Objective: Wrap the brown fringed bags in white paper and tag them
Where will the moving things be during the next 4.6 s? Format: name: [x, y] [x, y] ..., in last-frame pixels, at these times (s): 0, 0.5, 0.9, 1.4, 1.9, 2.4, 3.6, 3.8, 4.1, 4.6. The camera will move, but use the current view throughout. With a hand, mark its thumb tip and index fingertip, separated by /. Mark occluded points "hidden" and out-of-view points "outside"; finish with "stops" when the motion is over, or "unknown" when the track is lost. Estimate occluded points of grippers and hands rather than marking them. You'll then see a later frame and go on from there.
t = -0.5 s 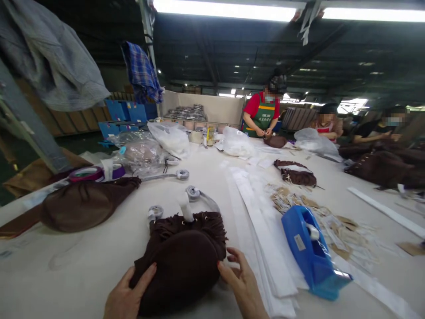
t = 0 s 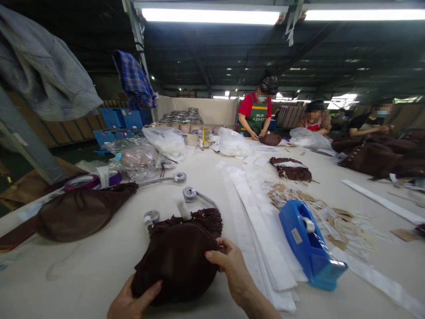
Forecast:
brown fringed drawstring bag: [179, 257] [190, 249] [191, 248] [193, 249] [192, 248] [192, 243] [188, 240] [188, 242] stops
right hand: [208, 256]/[215, 248] [214, 253]/[229, 257] [219, 249]/[232, 253] [219, 249]/[232, 253] [223, 247]/[235, 250] [223, 254]/[228, 257] [198, 271]/[190, 257] stops

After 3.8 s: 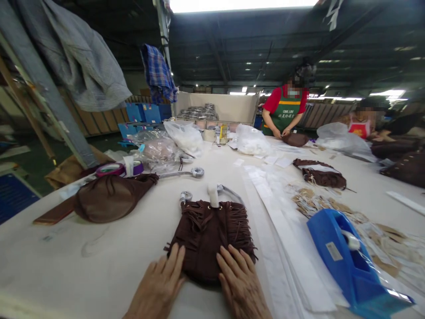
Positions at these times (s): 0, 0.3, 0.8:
left hand: [178, 272]/[184, 252] [189, 264]/[199, 248] [173, 230]/[165, 228]

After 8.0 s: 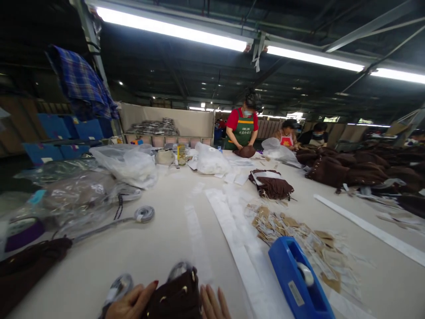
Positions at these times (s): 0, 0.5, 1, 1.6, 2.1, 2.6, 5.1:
brown fringed drawstring bag: [174, 300] [188, 286] [186, 282] [188, 279] [188, 287] [183, 312] outside
white paper strip: [195, 235] [189, 256] [189, 245] [191, 238] [196, 220] [186, 310] outside

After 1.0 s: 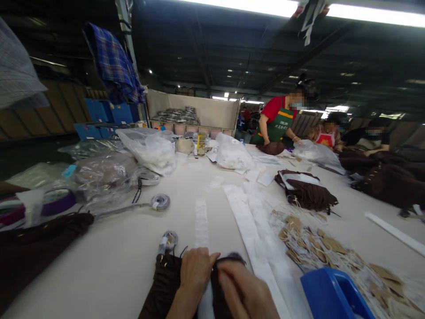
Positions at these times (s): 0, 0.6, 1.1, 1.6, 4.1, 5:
brown fringed drawstring bag: [196, 291] [198, 288] [198, 302] outside outside outside
white paper strip: [202, 248] [204, 239] [214, 225] outside outside outside
left hand: [214, 252]/[206, 259] [219, 259]/[209, 264] [210, 313]/[215, 276] unknown

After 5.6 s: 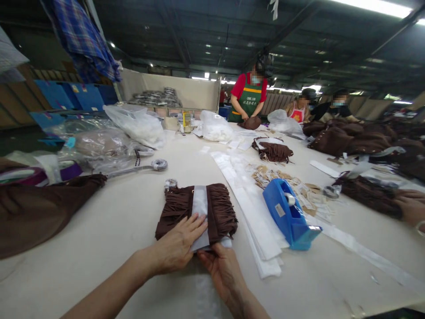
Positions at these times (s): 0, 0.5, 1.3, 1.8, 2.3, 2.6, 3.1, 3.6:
white paper strip: [200, 213] [198, 211] [201, 218] [201, 221] [204, 226] [204, 230] [202, 228] [203, 223]
left hand: [185, 250]/[207, 225] [193, 249]/[207, 228] [191, 245]/[208, 229] [189, 249]/[208, 235] [206, 249]/[209, 251] [205, 248]/[208, 250] [204, 249]/[209, 246] [203, 250]/[210, 245]
right hand: [207, 239]/[207, 239] [210, 254]/[199, 247] [208, 262]/[202, 268] [208, 272]/[203, 272] [228, 285]/[217, 280] [225, 305]/[210, 285] [208, 301]/[200, 299] [208, 294]/[202, 294]

